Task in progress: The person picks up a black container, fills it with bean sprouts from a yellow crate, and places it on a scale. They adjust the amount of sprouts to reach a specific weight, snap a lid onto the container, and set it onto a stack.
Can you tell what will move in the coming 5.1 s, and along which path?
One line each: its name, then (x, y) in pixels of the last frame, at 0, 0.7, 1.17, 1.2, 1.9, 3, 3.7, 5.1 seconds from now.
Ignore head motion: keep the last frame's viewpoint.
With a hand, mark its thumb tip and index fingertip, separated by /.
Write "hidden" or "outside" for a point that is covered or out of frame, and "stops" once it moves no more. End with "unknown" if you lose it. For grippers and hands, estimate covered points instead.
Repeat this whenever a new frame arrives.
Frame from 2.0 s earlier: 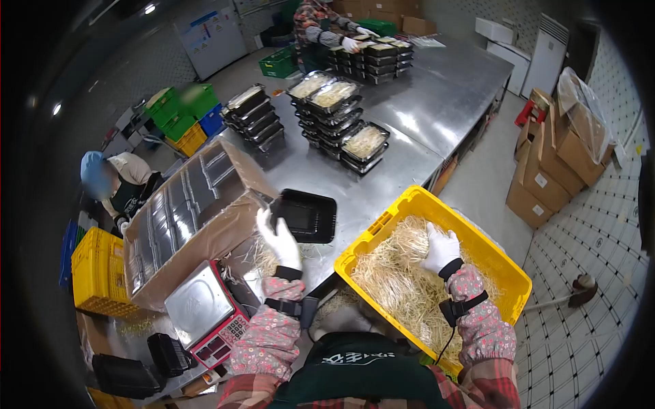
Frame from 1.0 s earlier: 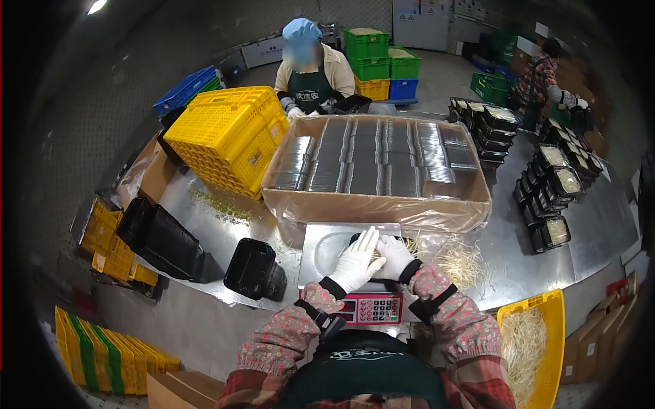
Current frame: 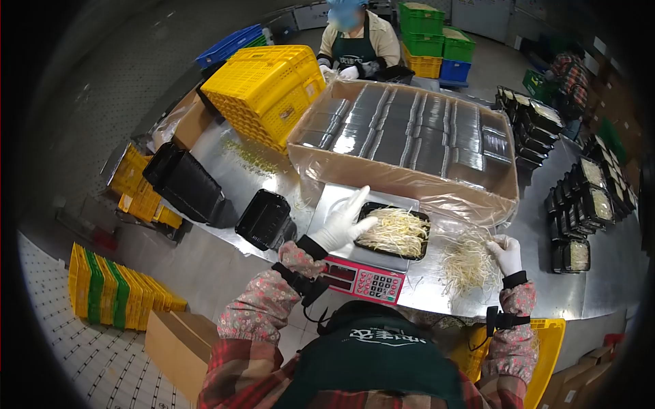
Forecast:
black plastic tray: (393, 232) (393, 235) (393, 232) (393, 233) (394, 232) (393, 238) (382, 239) (587, 249)
clear plastic lid: hidden hidden hidden hidden (499, 145) (395, 235) (382, 237) (589, 246)
bunch of bean sprouts: (393, 232) (405, 238) (396, 230) (396, 231) (393, 233) (394, 238) (382, 239) (588, 248)
left hand: (373, 221)/(365, 189) (404, 242)/(404, 221) (398, 247)/(404, 221) (398, 246)/(403, 221) (347, 196)/(354, 191) (374, 230)/(378, 212) (356, 219)/(356, 219) (391, 205)/(389, 198)
right hand: (487, 246)/(488, 242) (419, 250)/(423, 219) (382, 237)/(404, 214) (383, 238)/(404, 214) (485, 162)/(483, 163) (426, 237)/(433, 218) (414, 222)/(419, 229) (592, 259)/(587, 262)

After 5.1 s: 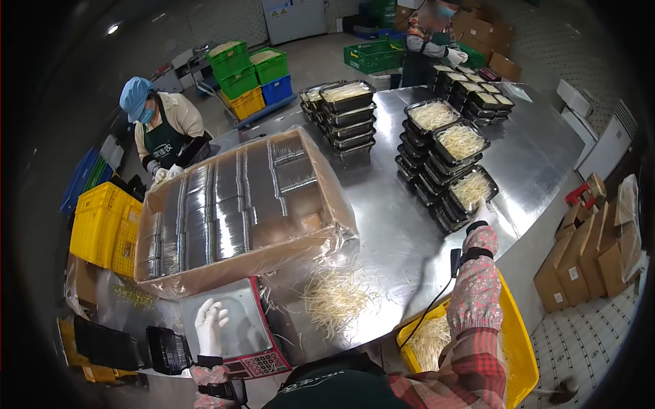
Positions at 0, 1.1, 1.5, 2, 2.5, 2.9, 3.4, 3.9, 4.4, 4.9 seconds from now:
black plastic tray: (166, 350) (156, 284) (327, 279) (330, 271) stops
bunch of bean sprouts: hidden hidden hidden hidden (455, 403) (449, 402) (496, 390) (478, 350) (480, 347) (459, 354)
left hand: (212, 309)/(212, 300) (166, 303)/(163, 299) (320, 305)/(328, 297) (424, 360)/(436, 340) (450, 403)/(466, 393) (437, 408)/(454, 391) (485, 393)/(494, 383) (465, 342)/(473, 333) (472, 344)/(481, 327) (440, 361)/(463, 331)
right hand: (485, 195)/(482, 199) (245, 366)/(229, 346) (332, 354)/(337, 336) (469, 407)/(488, 393) outside/(455, 400) outside/(450, 405) (502, 402)/(506, 393) (486, 364)/(501, 349) (494, 355)/(499, 342) (452, 373)/(485, 346)

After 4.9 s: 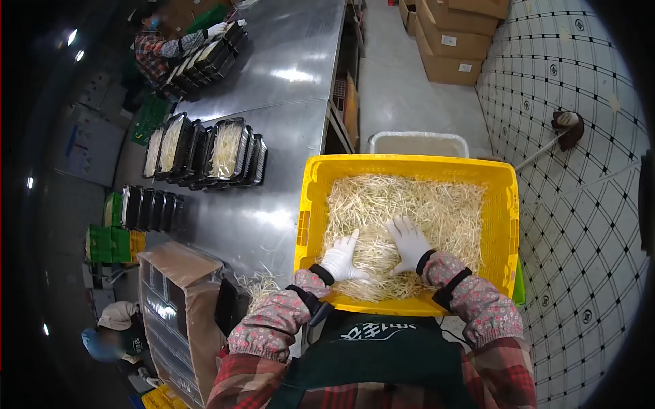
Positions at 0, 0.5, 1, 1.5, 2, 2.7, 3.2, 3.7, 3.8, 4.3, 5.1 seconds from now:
black plastic tray: (229, 304) (229, 304) (229, 304) (229, 304) (229, 304) (229, 304) (229, 304) (235, 306) (226, 296) (250, 320) (228, 393)
bunch of bean sprouts: (376, 253) (390, 241) (377, 232) (387, 239) (362, 238) (347, 239) (355, 245) (377, 230) (368, 228) (245, 345) (227, 402)
left hand: (365, 275)/(354, 231) (354, 271)/(351, 257) (369, 253)/(370, 198) (355, 253)/(353, 237) (338, 244)/(325, 224) (288, 263)/(294, 249) (213, 329)/(208, 339) (224, 328)/(227, 324) (220, 322)/(217, 321) (251, 341)/(223, 331) (228, 395)/(211, 391)
right hand: (393, 270)/(391, 220) (422, 227)/(427, 215) (392, 261)/(386, 207) (425, 228)/(426, 224) (389, 228)/(379, 198) (369, 255)/(365, 204) (377, 252)/(369, 217) (401, 239)/(388, 197) (397, 239)/(384, 194) (262, 329)/(245, 314) (240, 398)/(220, 391)

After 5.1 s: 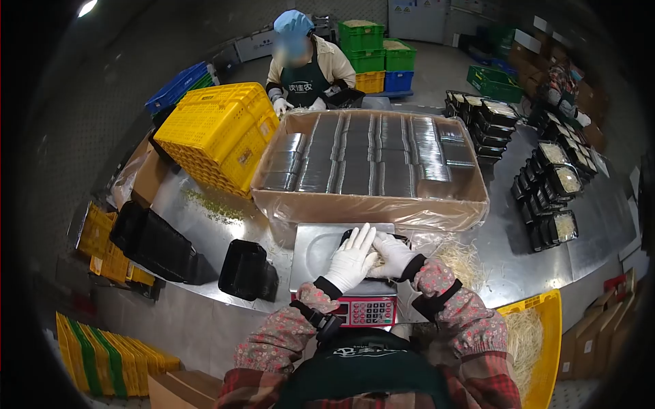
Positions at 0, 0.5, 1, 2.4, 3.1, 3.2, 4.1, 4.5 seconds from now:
black plastic tray: (376, 255) (379, 250) (380, 251) (380, 249) (385, 248) (384, 248) (382, 247) (389, 247)
bunch of bean sprouts: (377, 261) (390, 250) (380, 251) (386, 249) (392, 248) (396, 249) (383, 245) (400, 248)
left hand: (374, 256)/(371, 230) (377, 251)/(372, 230) (347, 233)/(340, 213) (386, 261)/(377, 232) (382, 248)/(376, 225) (388, 247)/(387, 229) (385, 255)/(384, 240) (393, 247)/(391, 223)
right hand: (369, 271)/(368, 239) (411, 248)/(414, 249) (459, 259)/(461, 250) (394, 265)/(381, 230) (449, 247)/(451, 238) (434, 249)/(432, 231) (373, 254)/(386, 227) (420, 193)/(422, 177)

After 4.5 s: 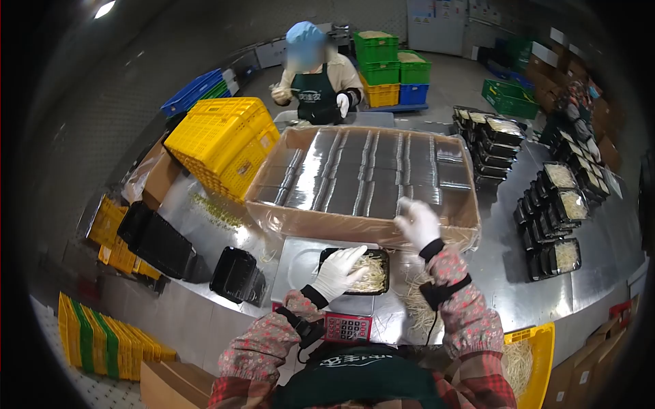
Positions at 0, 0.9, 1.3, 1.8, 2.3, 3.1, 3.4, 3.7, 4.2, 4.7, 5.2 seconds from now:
black plastic tray: (354, 271) (333, 281) (333, 281) (351, 272) (349, 273) (436, 292) (559, 257) (574, 244) stops
clear plastic lid: hidden (439, 181) (340, 268) (352, 269) (350, 271) (435, 291) (560, 256) (575, 242) stops
bunch of bean sprouts: (365, 273) (333, 282) (333, 282) (351, 273) (349, 274) (435, 293) (560, 256) (575, 243) stops
left hand: (364, 270)/(364, 247) (262, 260)/(276, 254) (300, 265)/(301, 246) (321, 259)/(322, 252) (320, 263)/(320, 260) (401, 281)/(405, 261) (419, 263)/(418, 247) (397, 263)/(399, 255) (387, 264)/(391, 257) (326, 263)/(317, 251) (243, 282)/(240, 279)
right hand: (398, 218)/(402, 201) (433, 188)/(432, 185) (375, 286)/(360, 277) (376, 254)/(381, 247) (381, 255)/(386, 259) (461, 298)/(460, 287) (565, 275)/(566, 275) (575, 252)/(575, 259) (573, 244)/(578, 238) (576, 243)/(586, 234) (464, 239)/(470, 221)

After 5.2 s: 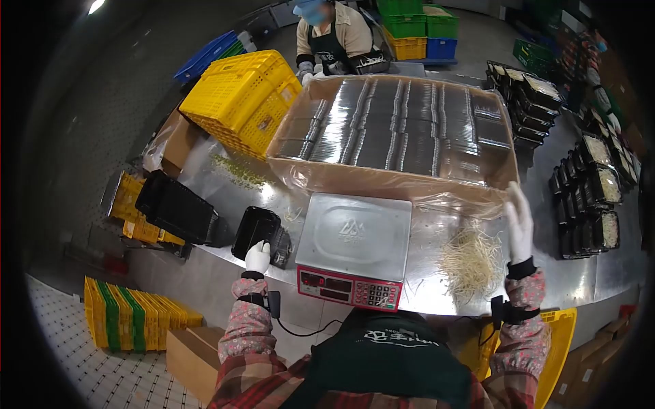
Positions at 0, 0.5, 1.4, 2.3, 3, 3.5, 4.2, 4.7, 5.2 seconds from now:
black plastic tray: (256, 233) (258, 206) (476, 227) stops
bunch of bean sprouts: hidden hidden outside outside (548, 375) (536, 369) (541, 363) (508, 367) (508, 364)
left hand: (266, 244)/(263, 241) (260, 219)/(254, 216) (515, 315)/(531, 300) (533, 361)/(540, 356) (549, 352)/(561, 338) (533, 359)/(552, 351) (546, 350)/(554, 349) (508, 366)/(521, 361) (500, 364)/(525, 352)
right hand: (508, 205)/(514, 184) (382, 237)/(392, 213) outside outside (540, 384)/(557, 375) (533, 382)/(541, 384) (535, 378)/(550, 369) (499, 382)/(516, 369) (494, 381)/(522, 365)

